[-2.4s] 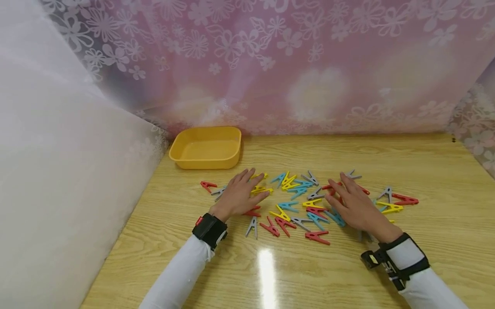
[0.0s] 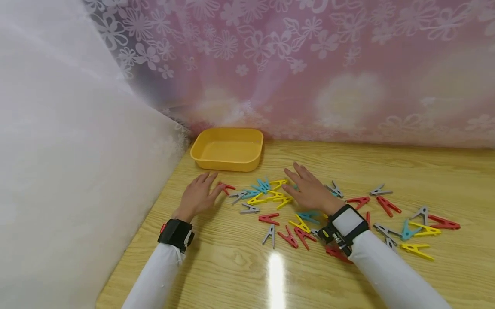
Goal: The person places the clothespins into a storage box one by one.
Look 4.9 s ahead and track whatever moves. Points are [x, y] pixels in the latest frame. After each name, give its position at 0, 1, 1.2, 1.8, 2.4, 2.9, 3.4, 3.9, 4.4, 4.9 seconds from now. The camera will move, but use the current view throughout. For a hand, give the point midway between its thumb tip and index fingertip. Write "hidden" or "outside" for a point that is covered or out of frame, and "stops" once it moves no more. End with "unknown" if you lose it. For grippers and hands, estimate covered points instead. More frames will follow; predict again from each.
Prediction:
yellow plastic storage box: [227, 149] [227, 149] [227, 149] [227, 149] [230, 148] [247, 148] [267, 147] [287, 147] [304, 149] [309, 148]
left hand: [224, 179] [204, 169] [203, 164] [206, 162] [209, 163] [227, 164] [247, 164] [266, 165] [283, 169] [283, 161]
right hand: [287, 178] [268, 173] [263, 170] [255, 171] [257, 169] [276, 169] unknown

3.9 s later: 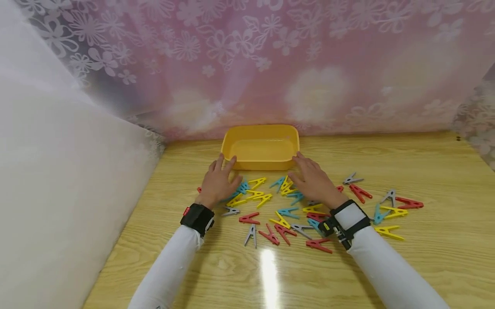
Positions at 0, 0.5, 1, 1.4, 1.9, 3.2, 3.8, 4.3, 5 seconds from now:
yellow plastic storage box: [261, 147] [278, 147] [282, 146] [283, 147] [282, 148] [282, 151] [283, 154] [287, 154] [290, 154]
left hand: [242, 166] [259, 169] [258, 161] [245, 139] [249, 131] [244, 150] [253, 165] [263, 171] [264, 174]
right hand: [293, 166] [312, 164] [321, 161] [328, 155] [317, 157] [304, 156] [310, 152] [316, 146] [322, 143]

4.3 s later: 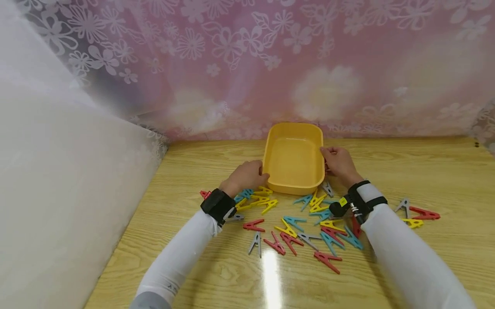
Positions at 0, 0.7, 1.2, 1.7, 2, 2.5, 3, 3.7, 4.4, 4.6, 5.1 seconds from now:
gray clothespin: [365, 187] [365, 187] [365, 187] [365, 187] [365, 187] [365, 187] [365, 187] [363, 184] [361, 180] [361, 174] [346, 148]
left hand: [268, 176] [270, 179] [267, 155] [274, 150] [274, 150] [275, 155] stops
right hand: [325, 150] [331, 147] [344, 154] [353, 159] [357, 163] [368, 167] [381, 168] [371, 180] [368, 183] [367, 178] [350, 154]

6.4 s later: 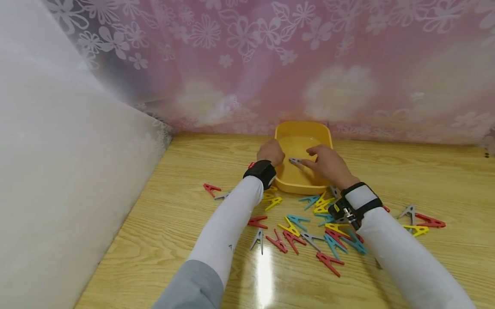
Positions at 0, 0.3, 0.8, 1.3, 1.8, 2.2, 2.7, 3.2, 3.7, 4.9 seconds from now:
gray clothespin: hidden hidden [335, 186] [335, 186] [335, 186] [335, 187] [338, 180] [342, 151] [315, 152] [309, 167]

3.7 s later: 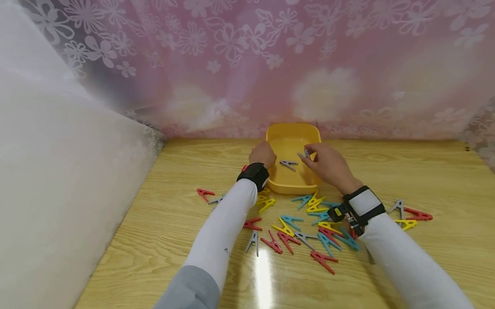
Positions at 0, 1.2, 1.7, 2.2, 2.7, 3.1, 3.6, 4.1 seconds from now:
gray clothespin: [306, 154] [301, 170] stops
red clothespin: [365, 199] [365, 199] [365, 199] [365, 198] [367, 197] [367, 193] [347, 162] [314, 151]
right hand: [307, 155] [338, 154] [360, 168] [370, 191] [369, 205] [369, 199] [351, 167] [321, 156]

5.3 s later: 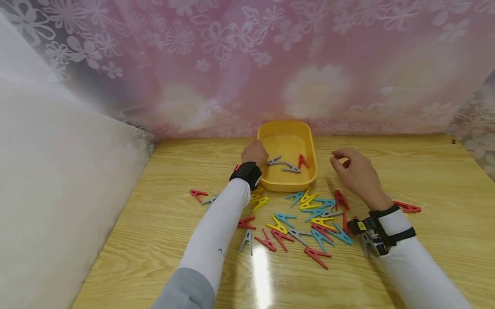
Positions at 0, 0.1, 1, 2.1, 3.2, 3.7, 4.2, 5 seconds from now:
gray clothespin: hidden hidden [388, 198] [371, 176] [276, 177] stops

